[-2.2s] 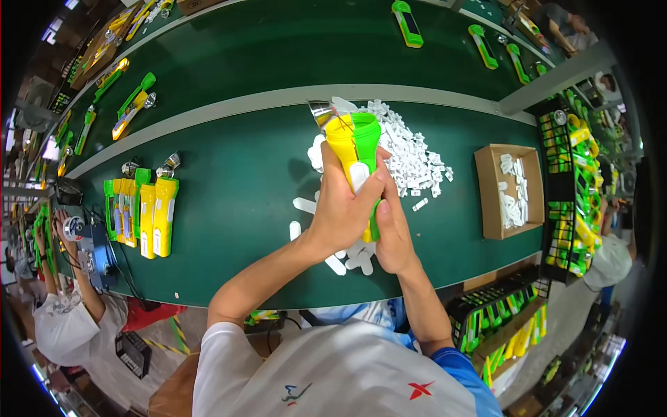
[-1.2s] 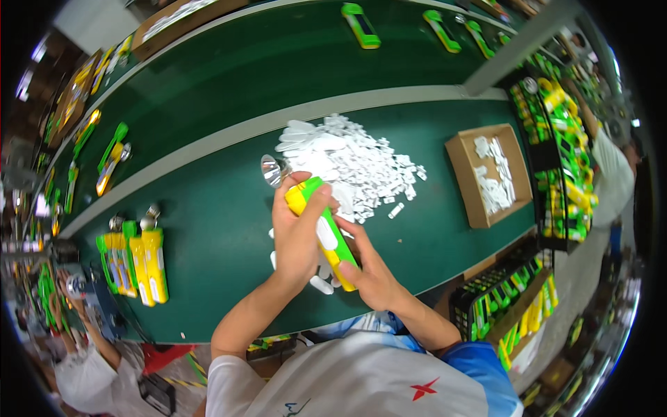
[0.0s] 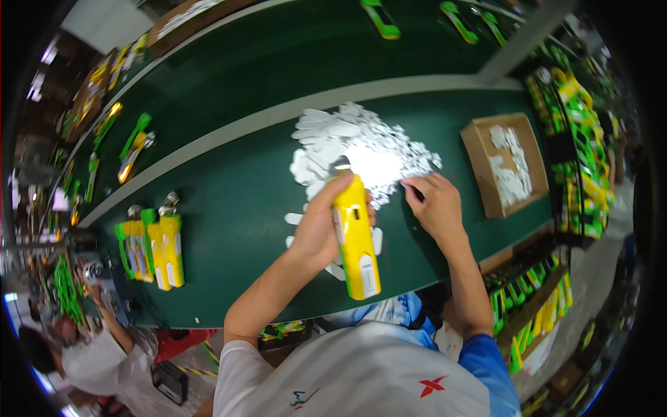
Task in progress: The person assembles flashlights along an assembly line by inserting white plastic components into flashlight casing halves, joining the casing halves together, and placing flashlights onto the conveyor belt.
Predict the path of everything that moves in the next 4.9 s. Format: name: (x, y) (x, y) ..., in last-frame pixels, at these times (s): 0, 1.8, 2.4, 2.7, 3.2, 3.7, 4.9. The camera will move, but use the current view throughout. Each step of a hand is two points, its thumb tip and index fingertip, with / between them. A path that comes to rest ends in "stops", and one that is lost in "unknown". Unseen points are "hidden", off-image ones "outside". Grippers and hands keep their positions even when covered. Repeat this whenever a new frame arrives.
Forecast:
yellow and green flashlight: (355, 236) (373, 193) (317, 205) (319, 209) (318, 210) (343, 200) (344, 203)
small white plastic switch: (409, 183) hidden (338, 183) (338, 190) (340, 185) hidden hidden
left hand: (351, 174)/(363, 186) (375, 129)/(364, 117) (299, 138)/(324, 142) (305, 139)/(330, 144) (316, 143)/(321, 151) (282, 121)/(309, 119) (311, 133)/(317, 132)
right hand: (412, 189)/(411, 182) (389, 154)/(391, 148) (339, 185)/(337, 175) (340, 188)/(337, 178) (337, 186)/(336, 156) (375, 158)/(328, 189) (362, 164)/(329, 195)

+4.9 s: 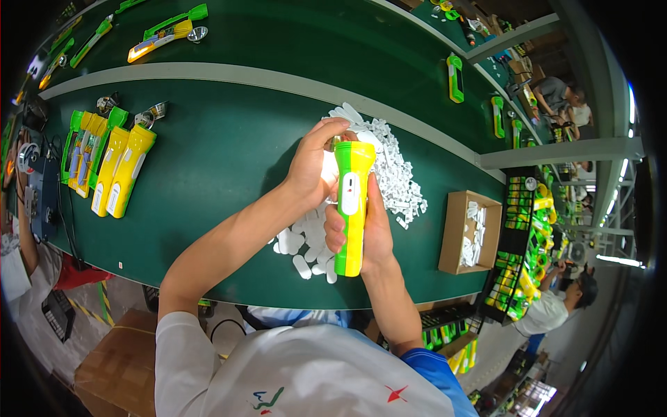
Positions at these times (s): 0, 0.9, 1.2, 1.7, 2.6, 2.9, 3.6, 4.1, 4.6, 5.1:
yellow and green flashlight: (352, 206) (341, 178) (367, 84) (428, 51) (452, 71) stops
yellow and green flashlight: (165, 35) (165, 35) (165, 35) (165, 35) (195, 27) (261, 22) (392, 217) (374, 220) (320, 250) (304, 248)
left hand: (344, 123)/(347, 125) (325, 105)/(315, 96) (289, 81)/(291, 80) (301, 107)/(298, 99) (178, 51)/(178, 30) (233, 56)/(234, 33) (333, 220)/(327, 199) (356, 276)/(379, 283) (337, 282)/(338, 268) (302, 243)/(305, 240)
right hand: (376, 176)/(336, 191) (328, 220)/(330, 223) (362, 107)/(365, 108) (422, 68)/(438, 58) (372, 187)/(379, 169) (364, 203)/(358, 187) (399, 210)/(370, 186) (373, 200)/(346, 189) (328, 218)/(298, 212) (359, 248)/(361, 235)

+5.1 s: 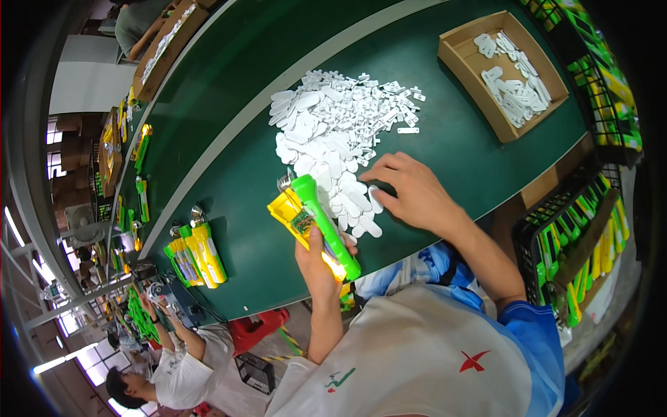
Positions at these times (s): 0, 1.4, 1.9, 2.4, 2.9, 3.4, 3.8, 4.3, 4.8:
yellow and green flashlight: (316, 229) (314, 198) (324, 187) (320, 186) (315, 179) (306, 181) (302, 183) (320, 175) (325, 205)
oval white plastic piece: (373, 196) (332, 188) (336, 184) (335, 185) (325, 184) (323, 186) (327, 184) (342, 179) (340, 208)
left hand: (314, 226)/(323, 219) (319, 198)/(321, 169) (332, 191)/(332, 166) (328, 191)/(332, 162) (312, 187)/(314, 162) (314, 193)/(304, 167) (316, 190)/(303, 165) (354, 174)/(324, 158) (354, 186)/(318, 161)
right hand: (377, 191)/(369, 180) (335, 187)/(333, 171) (339, 181)/(338, 173) (342, 171)/(340, 158) (361, 179)/(355, 164) (351, 185)/(342, 155) (350, 195)/(342, 151) (359, 195)/(350, 157) (361, 238)/(357, 188)

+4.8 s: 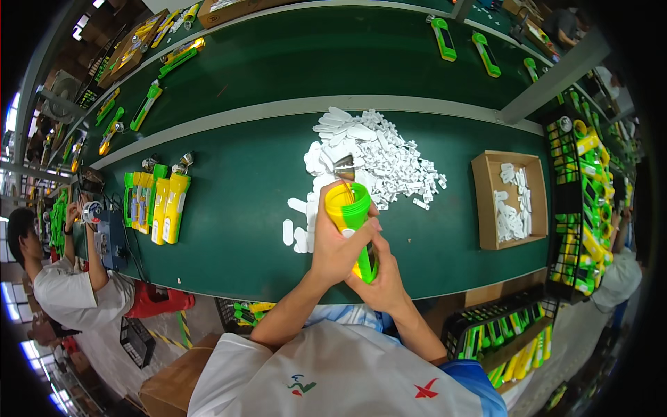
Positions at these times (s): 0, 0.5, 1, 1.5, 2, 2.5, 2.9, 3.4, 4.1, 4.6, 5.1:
yellow and green flashlight: (353, 227) (346, 237) (355, 259) (364, 258) (323, 252) (324, 254) (330, 254) (338, 254) (349, 250) (356, 262) (344, 222)
oval white plastic piece: (349, 236) (348, 258) hidden hidden hidden hidden hidden hidden hidden hidden hidden
small white plastic switch: hidden hidden hidden hidden hidden (435, 185) (349, 241) (348, 246) (359, 248) (367, 250) (348, 207)
left hand: (376, 224)/(358, 188) (360, 229)/(345, 188) (320, 204)/(360, 217) (385, 240)/(372, 204) (311, 222)/(325, 199) (303, 209)/(341, 201) (306, 215)/(345, 211) (317, 215)/(352, 221) (341, 226)/(362, 223) (343, 226)/(362, 222) (320, 188)/(347, 185)
right hand: (347, 269)/(367, 226) (344, 278)/(365, 243) (357, 285)/(346, 263) (387, 266)/(349, 280) (418, 214)/(422, 204) (434, 191)/(435, 186) (353, 238)/(348, 230) (352, 242)/(345, 237) (359, 242)/(361, 208) (365, 245)/(366, 213) (361, 239)/(365, 204)

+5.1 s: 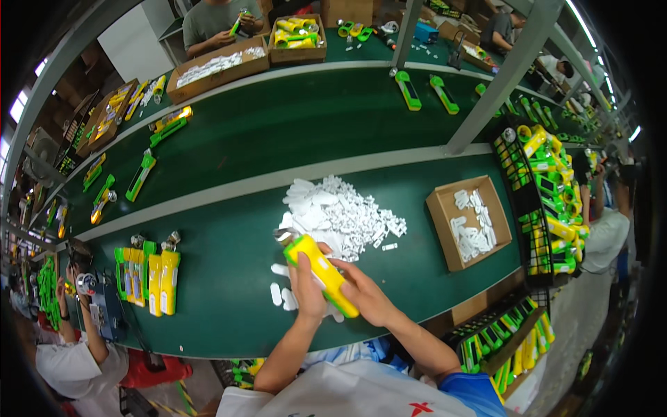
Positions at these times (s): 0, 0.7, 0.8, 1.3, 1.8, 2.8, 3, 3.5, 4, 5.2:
yellow and green flashlight: (321, 275) (372, 82) (360, 88) (366, 90) (379, 90) stops
yellow and green flashlight: (140, 176) (140, 176) (140, 176) (140, 176) (152, 166) (275, 193) (287, 199) (305, 185) (333, 212) (350, 113)
left hand: (296, 251)/(318, 244) (277, 240)/(277, 237) (279, 240)/(278, 236) (262, 216)/(259, 214) (153, 180)/(144, 174) (260, 188)/(300, 177) (270, 194)/(307, 182) (315, 210)/(294, 179) (338, 233)/(334, 207) (284, 201)/(292, 201)
right hand: (339, 287)/(336, 257) (378, 96)/(383, 82) (371, 102)/(373, 87) (370, 106)/(378, 91) (362, 162)/(367, 144) (307, 227)/(307, 203) (310, 240)/(311, 211) (305, 234)/(319, 195) (345, 197)/(328, 196) (350, 116)/(363, 105)

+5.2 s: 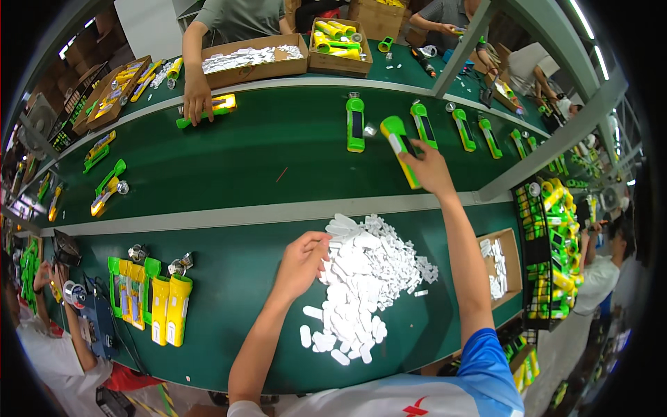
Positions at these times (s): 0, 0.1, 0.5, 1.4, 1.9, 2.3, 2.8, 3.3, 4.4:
yellow and green flashlight: (402, 151) (409, 132) (403, 124) (408, 122) (421, 130) stops
cardboard tray of flashlights: hidden hidden hidden hidden hidden (533, 390) (504, 385) (500, 376) (495, 388)
left hand: (327, 243)/(333, 241) (316, 238)/(321, 236) (300, 230)/(302, 229) (300, 229)/(301, 228) (310, 234)/(310, 229) (280, 220)/(280, 217) (278, 215)/(278, 212) (274, 216)/(272, 214) (278, 220)/(278, 216)
right hand: (402, 155)/(412, 143) (405, 137)/(417, 129) (401, 131)/(414, 125) (406, 125)/(408, 132) (418, 134)/(426, 138) (493, 274)/(494, 269) (507, 392)/(522, 386) (510, 392)/(520, 392) (503, 393)/(503, 397)

